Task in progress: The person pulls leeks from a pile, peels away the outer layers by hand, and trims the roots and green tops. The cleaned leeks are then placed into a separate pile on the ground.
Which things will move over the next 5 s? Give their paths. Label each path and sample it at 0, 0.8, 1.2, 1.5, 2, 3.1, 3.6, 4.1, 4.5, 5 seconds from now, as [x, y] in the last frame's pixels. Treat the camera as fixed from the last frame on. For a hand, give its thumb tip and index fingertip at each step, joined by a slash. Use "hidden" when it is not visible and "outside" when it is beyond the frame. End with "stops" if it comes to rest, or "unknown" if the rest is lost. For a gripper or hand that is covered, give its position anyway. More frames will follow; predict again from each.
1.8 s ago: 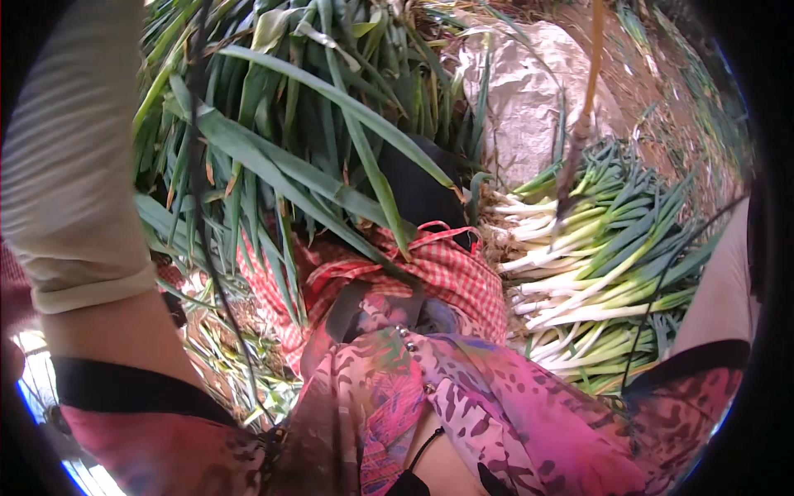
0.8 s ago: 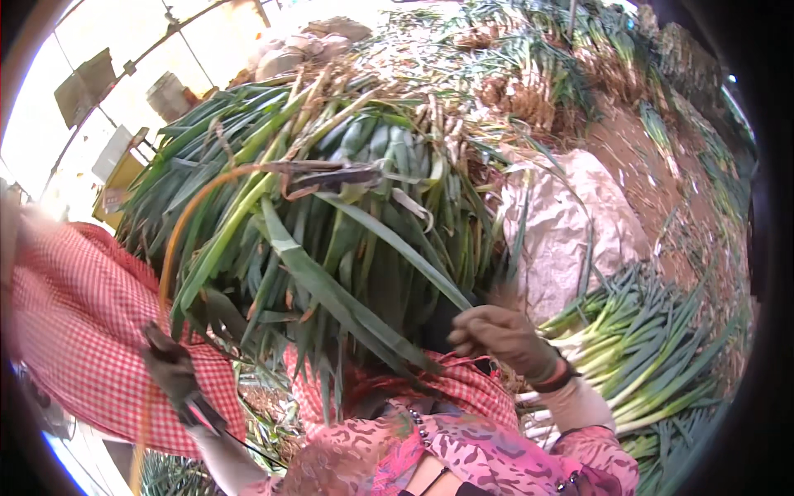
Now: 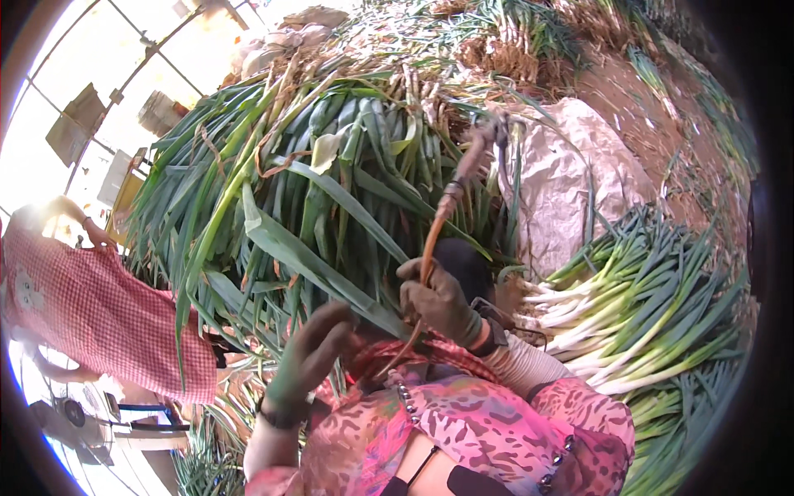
air blow gun with orange hose: [478, 149] [431, 197] [497, 181] [491, 181] [474, 178] [477, 173] [462, 191] [459, 155] [470, 206] [461, 155]
slender leek: hidden hidden hidden [417, 112] [437, 122] [444, 135] [441, 152] [447, 154] stops
thick leek with green leaves: hidden hidden hidden [410, 110] [426, 122] [426, 129] [415, 144] stops
left hand: [345, 333]/[349, 309] [453, 298]/[445, 285] [436, 154]/[409, 136] [418, 142]/[401, 135] [427, 164]/[416, 156] [431, 186]/[421, 162] [430, 191]/[430, 173] [436, 194]/[433, 180] [440, 207]/[435, 201] [439, 219]/[434, 214]
right hand: [410, 287]/[403, 277] [416, 217]/[422, 215] [480, 197]/[480, 188] [477, 196]/[474, 190] [462, 192]/[458, 188] [466, 193]/[465, 181] [459, 208]/[464, 199] [452, 163]/[462, 161] [475, 226]/[475, 213] [459, 164]/[468, 162]

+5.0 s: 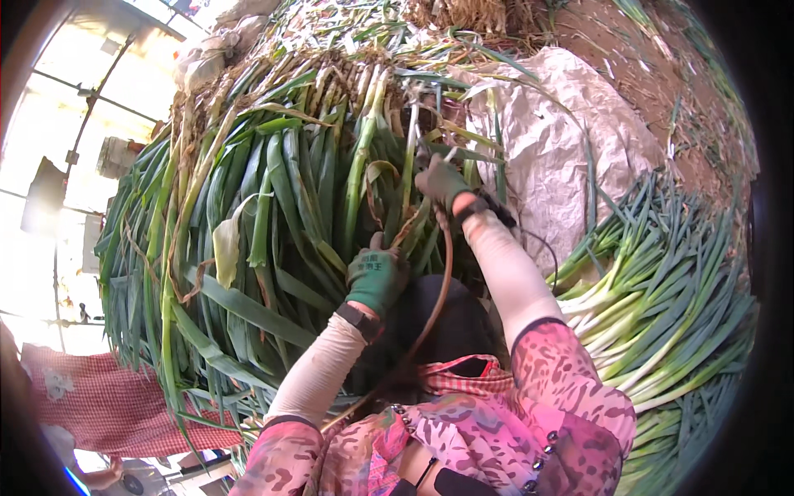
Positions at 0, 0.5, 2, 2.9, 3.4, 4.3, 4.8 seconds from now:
air blow gun with orange hose: [424, 161] [425, 199] [446, 150] [477, 191] [472, 197] [456, 206] hidden
thick leek with green leaves: [359, 167] [359, 167] [419, 183] [444, 214] stops
leek with green leaves: hidden hidden [373, 157] [373, 157] [373, 154] [392, 170] [405, 166]
left hand: [405, 263]/[398, 255] [392, 239]/[385, 220] [420, 230]/[398, 228] [418, 216]/[396, 204] [376, 191]/[364, 189] [403, 193]/[387, 196] [420, 193]/[412, 189]
right hand: [423, 175]/[435, 165] [427, 214]/[431, 202] [432, 165]/[442, 158] [465, 210]/[476, 198] [453, 209]/[459, 196] [443, 220]/[448, 215] [434, 226]/[425, 231]

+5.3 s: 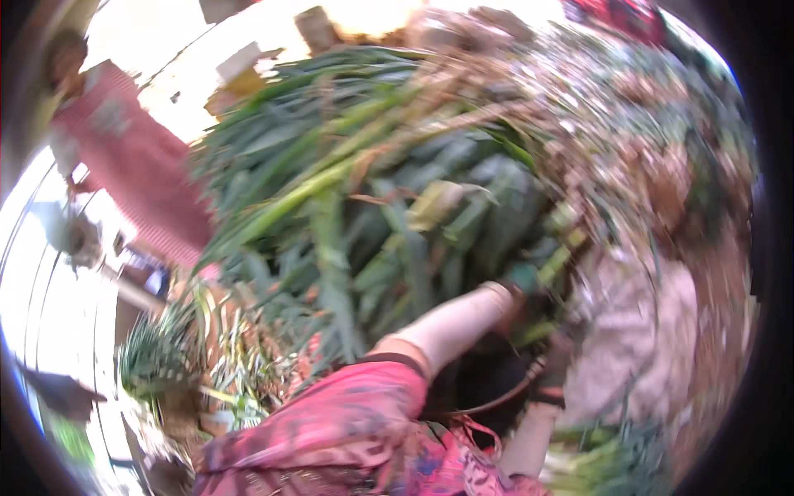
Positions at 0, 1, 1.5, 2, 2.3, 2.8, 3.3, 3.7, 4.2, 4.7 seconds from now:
air blow gun with orange hose: hidden [593, 286] [583, 300] [570, 330] [576, 340] [568, 305] [563, 346] [571, 360] [567, 342] [573, 303]
leek with green leaves: [555, 263] [567, 293] [559, 288] [586, 301] stops
long leek with green leaves: hidden [445, 135] [445, 135] [445, 135] [402, 139] [524, 194] [516, 268] [526, 278] [523, 285] [516, 289]
left hand: [537, 287]/[525, 280] [531, 321]/[530, 308] [531, 310]/[525, 300] [520, 256]/[524, 243] [413, 162]/[393, 143] [547, 214]/[528, 205] [519, 288]/[505, 262] [519, 301]/[514, 272] [514, 302]/[506, 290] [506, 306]/[494, 297]
right hand: [546, 326]/[543, 321] [567, 289]/[570, 291] [552, 311]/[552, 307] [541, 342]/[545, 338] [539, 348]/[543, 345] [532, 311]/[530, 310] [516, 351]/[518, 342] [511, 364]/[515, 358] [518, 345]/[522, 339] [531, 311]/[536, 309]

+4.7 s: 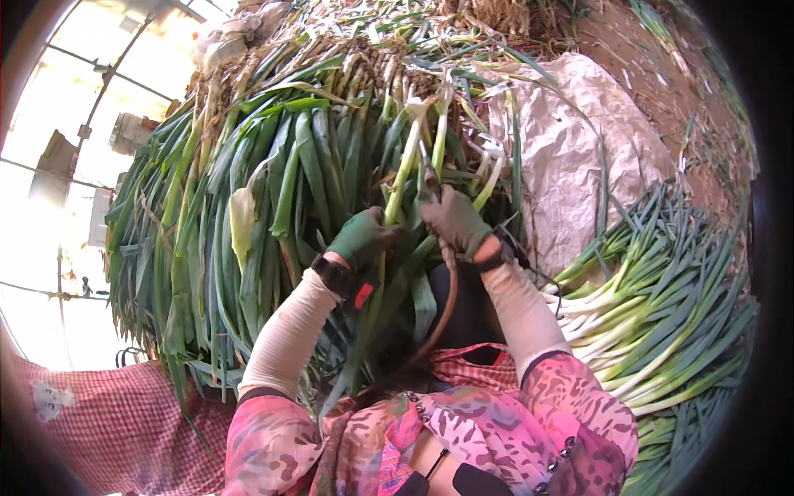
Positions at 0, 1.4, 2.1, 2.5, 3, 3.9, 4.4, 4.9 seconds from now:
air blow gun with orange hose: [432, 184] [270, 234] [181, 256] [85, 268] stops
thick leek with green leaves: [484, 195] [484, 195] [480, 200] [468, 170] [429, 172] [398, 238] [438, 220] [482, 241]
leek with green leaves: [438, 155] [438, 155] [438, 155] [423, 156] [289, 239] [316, 276] [404, 189] [358, 227]
long leek with green leaves: [392, 208] [390, 242] [390, 242] [390, 242] [353, 216] [188, 263] [409, 164] [383, 193]
left hand: [398, 229]/[385, 229] [290, 307]/[299, 285] [192, 316]/[195, 305] [364, 265]/[350, 233] [378, 262]/[360, 211] [247, 252]/[256, 232] [427, 194]/[415, 190] [392, 219]/[406, 206]
right hand: [423, 212]/[431, 204] [298, 244]/[295, 221] [462, 194]/[450, 196] [453, 170]/[444, 166] [422, 170]/[401, 180] [393, 215]/[379, 219] [427, 224]/[410, 220] [454, 248]/[437, 246]

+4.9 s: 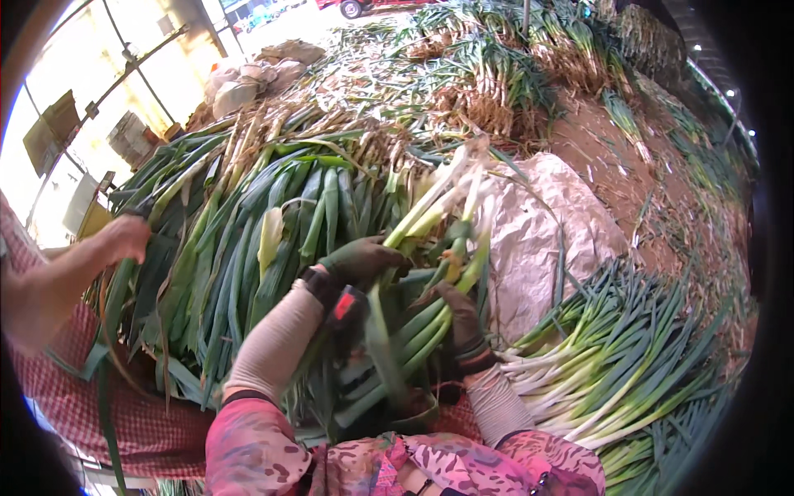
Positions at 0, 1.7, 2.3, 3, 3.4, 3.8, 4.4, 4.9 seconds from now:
thick leek with green leaves: [469, 275] [447, 302] [380, 302] [392, 320] [297, 351] [242, 334] [264, 378] [311, 374]
leek with green leaves: [422, 227] [281, 336] [321, 347] [316, 337] [252, 336] [245, 283] [282, 372] [333, 391]
long leek with green leaves: [395, 238] [254, 360] [299, 351] [297, 345] [206, 340] [218, 289] [245, 360] [298, 379]
left hand: [391, 264]/[403, 257] [283, 370]/[297, 359] [331, 355]/[337, 336] [318, 345]/[329, 315] [216, 251]/[250, 232] [274, 282]/[276, 247] [288, 344]/[300, 259] [326, 364]/[361, 329]
right hand: [439, 292]/[425, 291] [431, 289]/[415, 296] [360, 316]/[353, 316] [353, 340]/[345, 321] [266, 344]/[263, 324] [251, 377]/[268, 328] [381, 192]/[359, 127] [538, 79]/[527, 62]

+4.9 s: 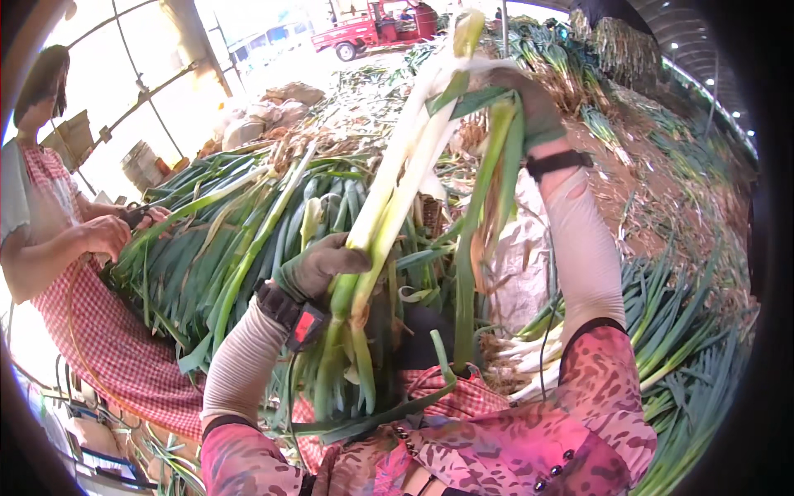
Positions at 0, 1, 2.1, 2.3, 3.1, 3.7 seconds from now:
thick leek with green leaves: [354, 267] [372, 282] [395, 264] [388, 266] [369, 297] [390, 275]
leek with green leaves: [372, 267] [394, 281] [408, 258] [401, 260] [355, 285] [375, 268]
long leek with green leaves: [347, 254] [363, 271] [377, 259] [370, 261] [342, 284] [360, 267]
left hand: [364, 265]/[388, 256] [387, 292]/[410, 274] [404, 279]/[405, 226] [391, 281]/[395, 228] [357, 309]/[386, 285] [378, 290]/[396, 267]
right hand: [496, 85]/[489, 76] [476, 100]/[472, 71] [471, 131]/[461, 126] [523, 94]/[515, 85] [496, 135]/[499, 117] [517, 100]/[509, 75]

